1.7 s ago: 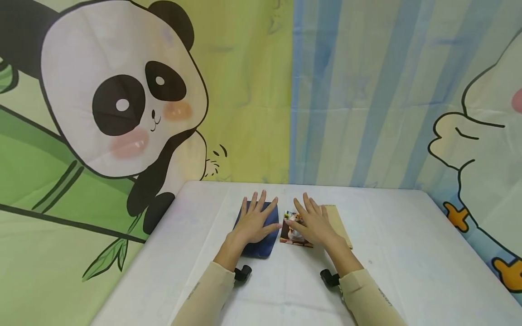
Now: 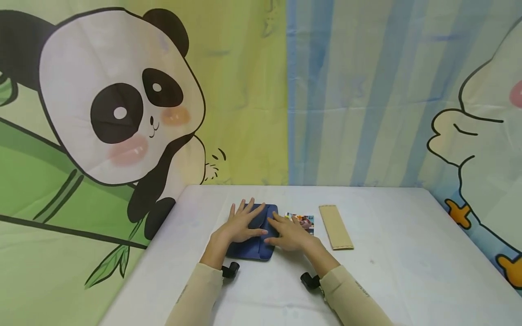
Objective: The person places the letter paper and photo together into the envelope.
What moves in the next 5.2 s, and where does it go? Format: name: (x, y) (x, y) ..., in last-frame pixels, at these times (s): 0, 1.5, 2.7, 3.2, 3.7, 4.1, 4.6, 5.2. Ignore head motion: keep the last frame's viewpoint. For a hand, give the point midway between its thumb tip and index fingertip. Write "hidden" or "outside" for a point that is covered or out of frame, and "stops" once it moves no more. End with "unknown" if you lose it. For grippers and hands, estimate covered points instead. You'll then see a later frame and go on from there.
left hand: (264, 219) (261, 228) (250, 235) (254, 236) stops

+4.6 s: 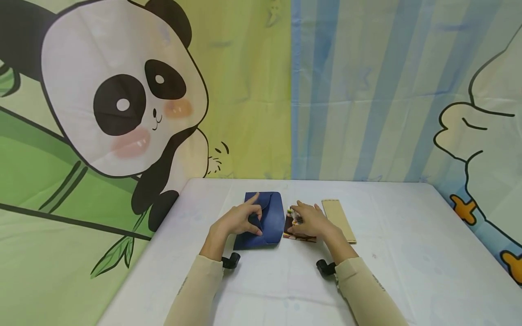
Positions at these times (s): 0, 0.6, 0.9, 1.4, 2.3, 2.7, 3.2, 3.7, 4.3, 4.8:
colorful cartoon animal photo: (300, 225) (300, 225) (300, 224) (301, 223) (296, 204) (287, 210) (278, 216) (273, 216) (269, 219) (269, 220)
right hand: (289, 219) (301, 220) (301, 220) (304, 212) (302, 196) (293, 203) (283, 212) (277, 212) (269, 216) (264, 222)

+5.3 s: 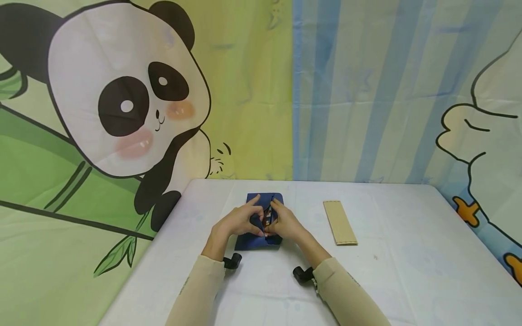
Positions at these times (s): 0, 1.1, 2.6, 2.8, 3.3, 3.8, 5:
folded tan letter paper: (340, 223) (340, 223) (340, 223) (340, 223) (340, 223) (334, 221) (303, 206)
right hand: (266, 217) (269, 216) (310, 203) (315, 203) (329, 206) (329, 206) (304, 198)

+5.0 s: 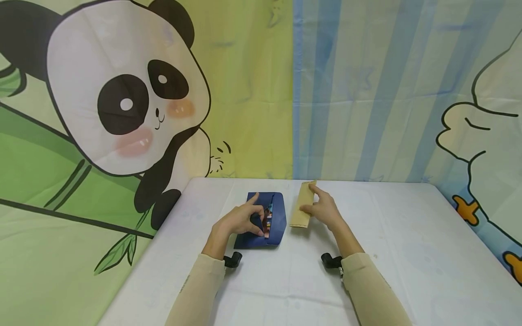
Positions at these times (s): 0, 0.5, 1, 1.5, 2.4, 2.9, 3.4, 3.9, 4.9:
folded tan letter paper: (303, 205) (287, 210) (279, 216) (276, 219) (272, 220) (270, 220) (269, 221) stops
right hand: (304, 197) (289, 203) (280, 209) (276, 214) (270, 216) (269, 217) (267, 222) (265, 225) (260, 223)

